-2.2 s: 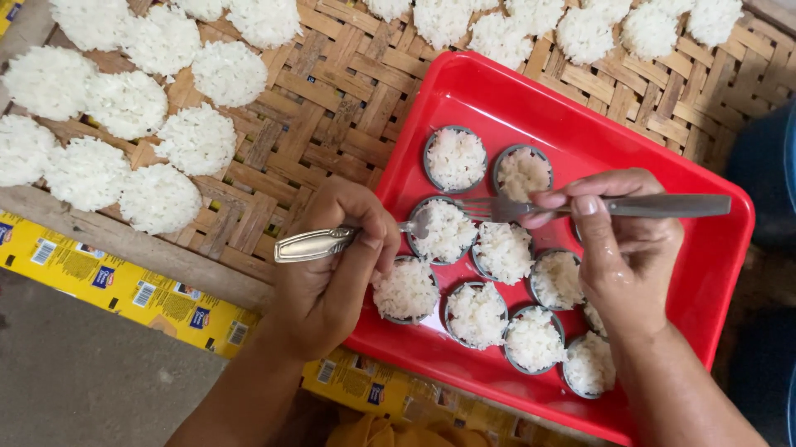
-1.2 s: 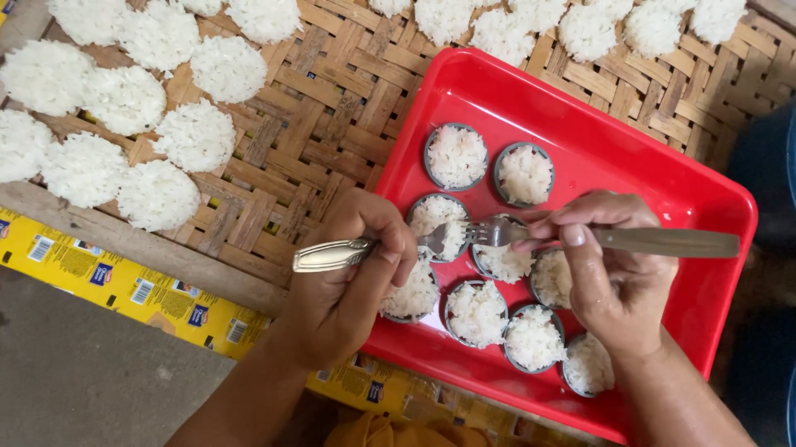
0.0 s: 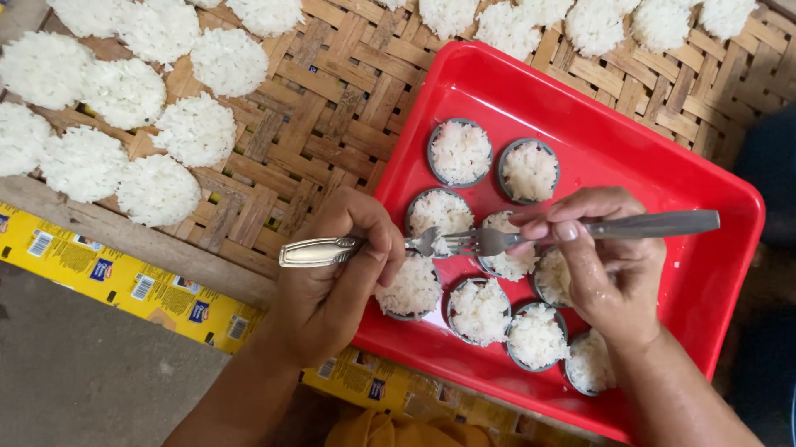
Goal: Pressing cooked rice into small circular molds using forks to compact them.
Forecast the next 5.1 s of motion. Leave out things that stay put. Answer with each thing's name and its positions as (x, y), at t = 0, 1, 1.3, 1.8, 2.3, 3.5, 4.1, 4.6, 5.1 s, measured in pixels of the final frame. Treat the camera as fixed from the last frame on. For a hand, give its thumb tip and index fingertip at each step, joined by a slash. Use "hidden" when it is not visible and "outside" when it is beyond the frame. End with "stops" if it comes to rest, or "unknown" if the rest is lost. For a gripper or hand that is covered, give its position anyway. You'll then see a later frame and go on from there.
silver fork with ornate handle: (356, 247) (365, 255) (332, 242) (343, 245) (326, 247) (493, 261) (465, 253) stops
steel fork with plain handle: (575, 232) (588, 223) (571, 231) (555, 228) (552, 231) (652, 235) (683, 230) (670, 233) (650, 225)
left hand: (380, 248)/(384, 246) (392, 257)/(397, 255) (364, 237)/(358, 232) (371, 241)/(371, 241) (358, 247)/(349, 241) (510, 271)/(525, 262) (486, 259)/(495, 257) (485, 260)/(492, 262) (480, 257)/(488, 259)
right hand: (564, 223)/(560, 212) (576, 210)/(579, 201) (562, 221)/(561, 209) (544, 222)/(544, 212) (538, 225)/(534, 211) (624, 227)/(629, 216) (659, 215)/(668, 207) (655, 217)/(659, 210) (631, 215)/(634, 205)

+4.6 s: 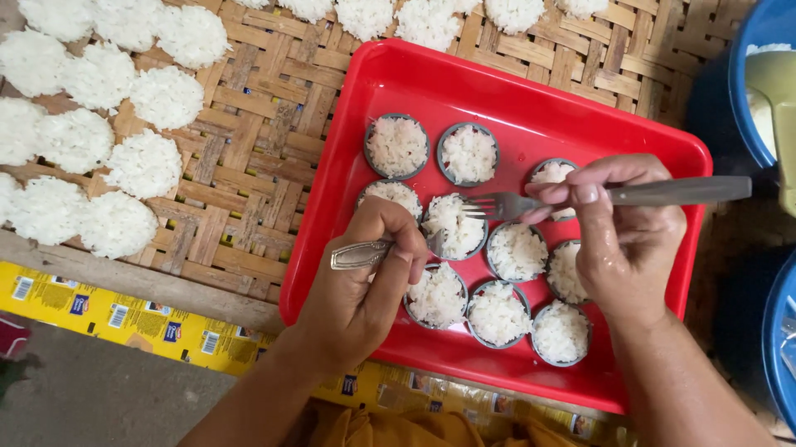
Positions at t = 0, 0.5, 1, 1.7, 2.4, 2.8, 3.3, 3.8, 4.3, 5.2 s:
silver fork with ornate handle: (386, 251) (379, 250) (396, 249) (395, 251) (391, 261) (382, 256) (378, 259) (393, 267) (413, 260) (398, 268)
steel fork with plain handle: (598, 197) (581, 192) (620, 201) (586, 199) (599, 198) (581, 197) (570, 202) (585, 199) (616, 192) (587, 201)
left hand: (409, 254)/(412, 254) (403, 252)/(407, 252) (419, 254)/(422, 251) (418, 257)/(421, 251) (416, 259)/(418, 257) (409, 254)/(411, 251) (407, 258)/(407, 252) (421, 262)/(426, 262) (437, 259)/(443, 254) (428, 263)/(431, 260)
right hand: (581, 184)/(584, 176) (561, 186)/(563, 175) (610, 188)/(611, 178) (568, 195)/(567, 183) (588, 189)/(586, 181) (565, 190)/(564, 179) (552, 198)/(549, 188) (568, 193)/(566, 183) (597, 178)/(603, 170) (567, 190)/(567, 182)

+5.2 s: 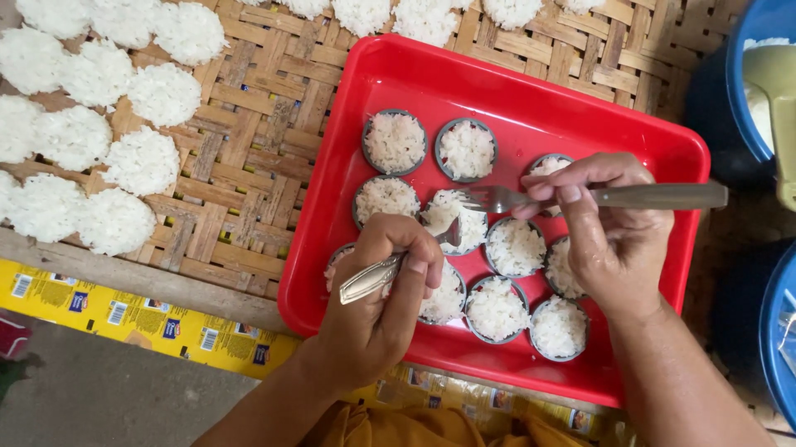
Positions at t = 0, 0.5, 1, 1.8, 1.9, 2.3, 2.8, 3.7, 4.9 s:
silver fork with ornate handle: (397, 264) (390, 262) (389, 264) (353, 261) (346, 262) (335, 262) (354, 255) (331, 267) (359, 256)
steel fork with plain handle: (586, 197) (560, 212) (552, 224) (551, 208) (558, 213) (544, 218) (545, 217) (543, 216) (543, 205)
left hand: (426, 259)/(429, 256) (415, 256)/(420, 253) (415, 259)/(418, 256) (382, 253)/(374, 249) (374, 256)/(366, 249) (360, 253)/(350, 245) (380, 248)/(375, 241) (360, 254)/(345, 250) (384, 250)/(379, 246)
right hand: (566, 186)/(566, 178) (539, 206)/(541, 198) (509, 217)/(514, 220) (525, 209)/(535, 192) (530, 210)/(537, 200) (524, 212)/(530, 200) (522, 214)/(527, 204) (521, 213)/(525, 199) (521, 202)/(527, 187)

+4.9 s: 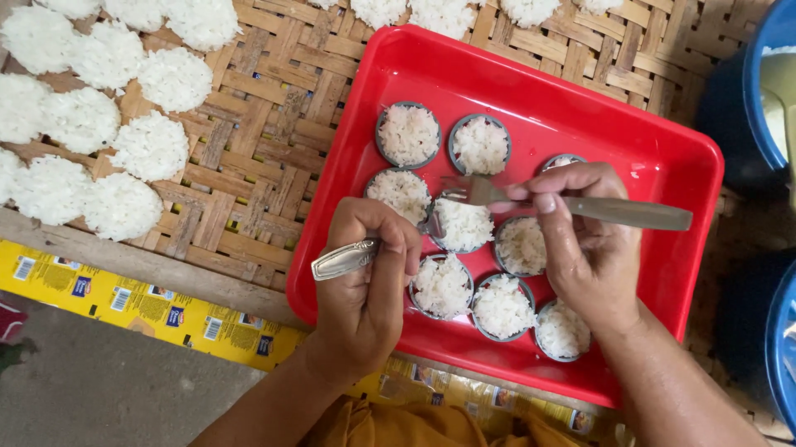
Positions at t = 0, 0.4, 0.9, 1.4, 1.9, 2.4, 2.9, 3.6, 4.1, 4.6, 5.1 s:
silver fork with ornate handle: (376, 247) (371, 244) (347, 253) (352, 255) (368, 252) (383, 256) (375, 259) (419, 261) (350, 296) (357, 300) (345, 296)
steel fork with plain handle: (561, 204) (569, 208) (566, 208) (560, 215) (560, 211) (587, 214) (642, 202) (654, 210) (612, 270) (578, 260) (567, 268)
left hand: (401, 242)/(397, 237) (397, 239)/(394, 232) (374, 246)/(365, 238) (376, 249)/(368, 241) (391, 247)/(391, 241) (406, 247)/(406, 243) (401, 244)/(405, 245) (446, 258)/(446, 255) (377, 294)/(374, 293) (381, 299)/(379, 298) (370, 296)/(365, 295)
right hand: (539, 199)/(545, 185) (546, 201)/(552, 188) (548, 202)/(551, 189) (538, 205)/(545, 196) (536, 211)/(543, 197) (563, 206)/(571, 198) (635, 183)/(638, 173) (635, 186)/(634, 182) (576, 268)/(572, 247) (561, 256)/(560, 245) (552, 265)/(552, 254)

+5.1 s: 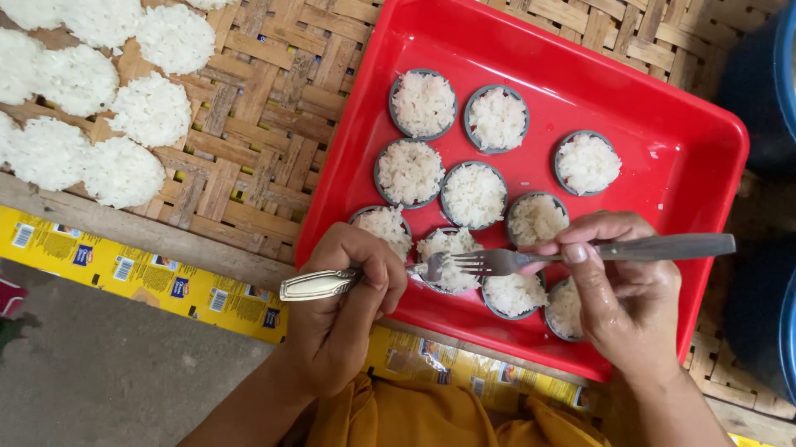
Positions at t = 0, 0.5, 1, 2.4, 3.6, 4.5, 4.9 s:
silver fork with ornate handle: (357, 277) (355, 278) (370, 298) (364, 281) (351, 271) (353, 268) (347, 281)
steel fork with plain handle: (588, 253) (618, 262) (595, 270) (596, 260) (600, 263) (594, 272) (569, 286)
left hand: (384, 278)/(379, 277) (382, 278)/(377, 278) (395, 297)/(396, 302) (390, 282)/(389, 281) (377, 268)/(375, 266) (379, 264)/(377, 263) (373, 279)/(369, 275)
right hand: (572, 250)/(573, 238) (603, 254)/(602, 243) (575, 261)/(581, 252) (576, 252)/(579, 242) (587, 251)/(594, 244) (577, 263)/(581, 258) (536, 282)/(542, 279)

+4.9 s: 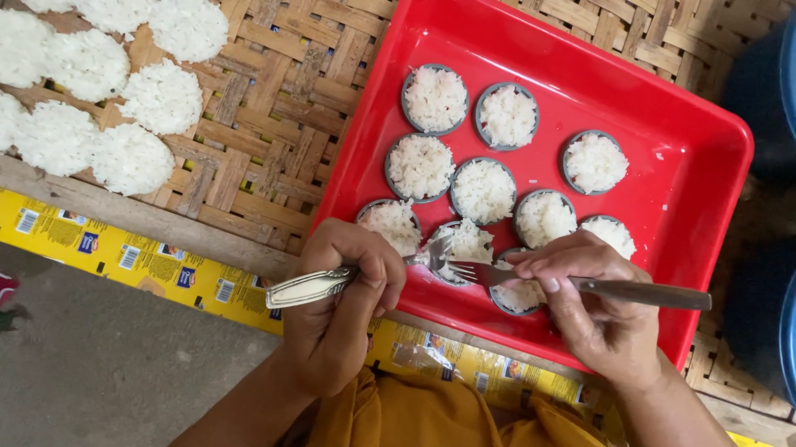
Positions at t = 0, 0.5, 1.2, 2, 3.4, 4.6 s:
silver fork with ornate handle: (353, 276) (320, 284) (353, 291) (359, 301) (391, 300) (278, 281)
steel fork with plain handle: (575, 284) (620, 260) (570, 290) (577, 288) (615, 288) (535, 208)
left hand: (380, 274)/(376, 271) (353, 276)/(343, 269) (379, 286)/(379, 288) (386, 293)/(389, 301) (414, 296)/(417, 301) (310, 276)/(300, 270)
right hand: (541, 279)/(547, 276) (595, 248)/(609, 237) (532, 286)/(546, 285) (545, 274)/(535, 272) (583, 279)/(595, 269) (509, 210)/(513, 190)

